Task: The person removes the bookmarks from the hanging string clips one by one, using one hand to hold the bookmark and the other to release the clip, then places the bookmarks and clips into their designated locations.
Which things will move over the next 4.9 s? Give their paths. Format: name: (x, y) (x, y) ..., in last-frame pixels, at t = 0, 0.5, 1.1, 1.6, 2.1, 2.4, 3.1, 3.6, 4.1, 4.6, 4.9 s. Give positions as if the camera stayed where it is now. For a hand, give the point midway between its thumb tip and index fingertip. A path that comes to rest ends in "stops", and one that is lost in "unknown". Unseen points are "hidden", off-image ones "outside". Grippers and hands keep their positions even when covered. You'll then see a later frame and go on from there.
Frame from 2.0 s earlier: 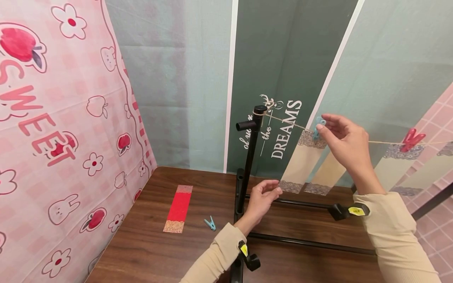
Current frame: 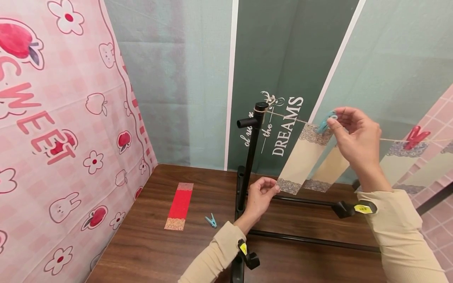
cream bookmark with patterned ends: (304, 159) (301, 160) (297, 162) (291, 163) (284, 166) (282, 167) (272, 169) (263, 170) (254, 174) (246, 176) (243, 179)
light blue clothespin: (326, 123) (328, 121) (325, 122) (323, 127) (318, 137) (316, 141) (313, 147) (304, 154) (295, 166) (286, 174) (281, 175)
left hand: (284, 187) (282, 189) (278, 190) (273, 192) (267, 195) (264, 196) (255, 197) (247, 200) (240, 204) (233, 209) (230, 211)
right hand: (338, 115) (341, 114) (338, 117) (335, 123) (330, 133) (328, 137) (324, 143) (314, 150) (304, 162) (294, 172) (288, 177)

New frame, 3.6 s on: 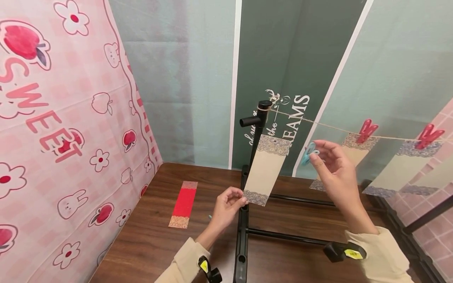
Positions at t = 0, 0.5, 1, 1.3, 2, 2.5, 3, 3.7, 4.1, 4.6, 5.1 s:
cream bookmark with patterned ends: (267, 170) (258, 174) (250, 176) (246, 179) (234, 179) (224, 178) (212, 180) (202, 186) (198, 189) (195, 192) (193, 197)
light blue clothespin: (309, 153) (300, 165) (290, 174) (285, 175) (273, 182) (262, 188) (254, 193) (246, 201) (242, 203) (237, 205) (231, 208)
left hand: (250, 200) (244, 204) (237, 208) (234, 211) (223, 210) (214, 210) (204, 214) (193, 218) (189, 220) (187, 221) (182, 223)
right hand: (319, 150) (309, 162) (298, 172) (292, 177) (280, 184) (268, 190) (259, 195) (251, 204) (248, 207) (242, 209) (236, 213)

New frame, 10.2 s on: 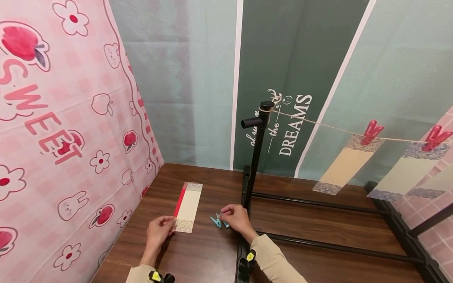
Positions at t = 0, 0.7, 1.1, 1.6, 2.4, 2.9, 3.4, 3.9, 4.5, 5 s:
left hand: (176, 222) (179, 219) (185, 216) (195, 214) (208, 214) (218, 213) (228, 213) (237, 211) (251, 210) (262, 207)
right hand: (224, 218) (226, 217) (229, 215) (235, 214) (253, 210) (266, 208) (280, 204) (291, 200) (307, 191) (321, 184)

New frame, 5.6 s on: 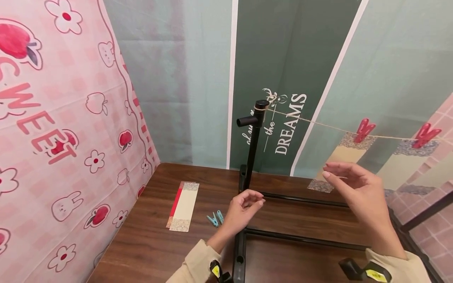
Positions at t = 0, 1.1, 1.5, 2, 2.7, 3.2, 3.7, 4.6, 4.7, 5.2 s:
tan bookmark with patterned ends: (345, 156) (345, 156) (345, 156) (345, 156) (345, 156) (345, 156) (340, 165) stops
left hand: (268, 203) (287, 198) (293, 194) (304, 190) (314, 184) (318, 186) (324, 188) (323, 192) stops
right hand: (334, 172) (369, 152) (381, 143) (392, 132) (390, 126) (379, 126) (376, 126) stops

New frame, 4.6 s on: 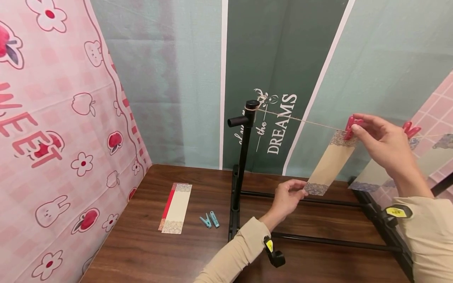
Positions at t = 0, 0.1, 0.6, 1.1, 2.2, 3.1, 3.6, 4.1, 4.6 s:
tan bookmark with patterned ends: (331, 164) (330, 164) (330, 162) (330, 163) (324, 165) (314, 166) (308, 165) (304, 165) (301, 166)
red clothespin: (352, 127) (352, 128) (355, 127) (355, 126) (360, 123) (360, 126) (354, 135) (349, 142) (344, 151)
left hand: (314, 190) (313, 190) (311, 188) (309, 188) (302, 190) (293, 191) (288, 191) (284, 192) (281, 194)
right hand: (361, 122) (361, 123) (364, 122) (364, 124) (373, 118) (374, 121) (366, 132) (360, 140) (354, 147)

